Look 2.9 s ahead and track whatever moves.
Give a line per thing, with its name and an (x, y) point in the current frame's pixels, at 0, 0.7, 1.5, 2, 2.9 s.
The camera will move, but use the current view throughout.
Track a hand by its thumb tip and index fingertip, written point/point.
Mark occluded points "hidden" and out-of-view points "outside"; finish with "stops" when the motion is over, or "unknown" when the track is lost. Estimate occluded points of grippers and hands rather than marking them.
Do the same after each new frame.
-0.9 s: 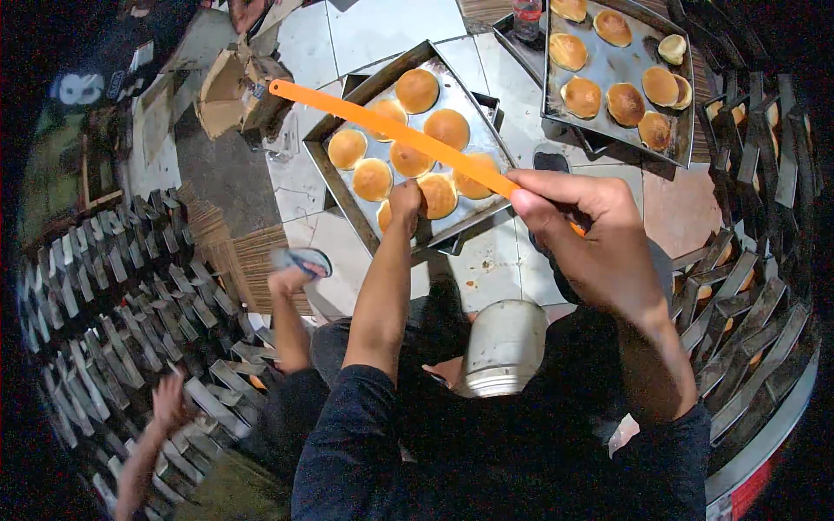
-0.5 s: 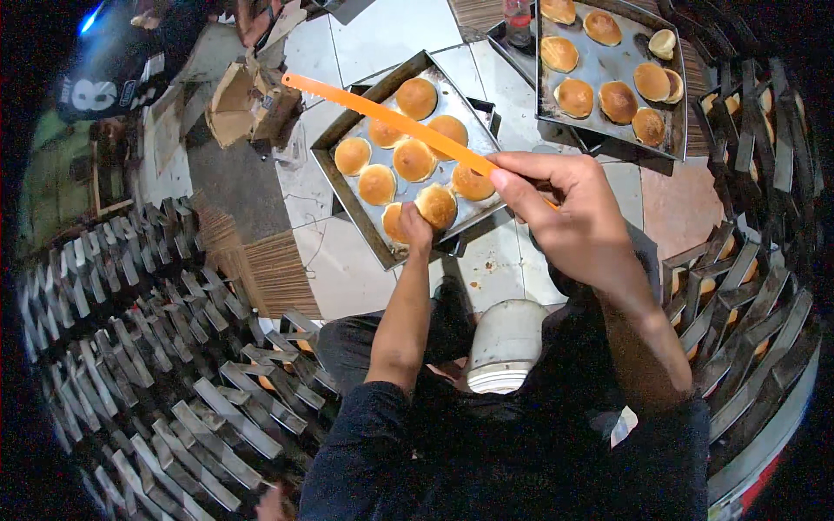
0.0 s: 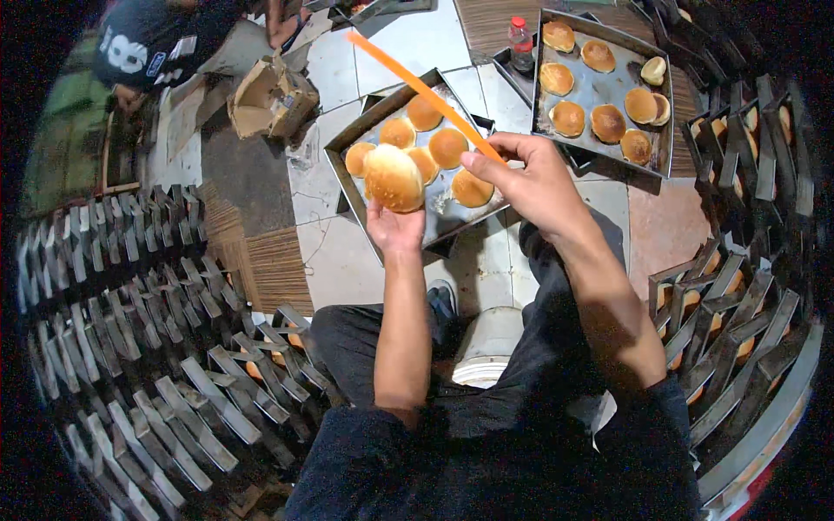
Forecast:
orange hacksaw blade: (430, 95) (380, 260) (438, 408) (453, 419) (426, 507)
sesame burger bun: (394, 178) outside (328, 500) (342, 498) (385, 488)
left hand: (376, 192)/(386, 168) (354, 326)/(389, 299) (328, 414)/(355, 403) (337, 420)/(367, 410) (367, 427)/(403, 423)
right hand: (465, 158)/(469, 156) (477, 320)/(483, 305) (549, 461)/(536, 453) (563, 465)/(551, 457) outside

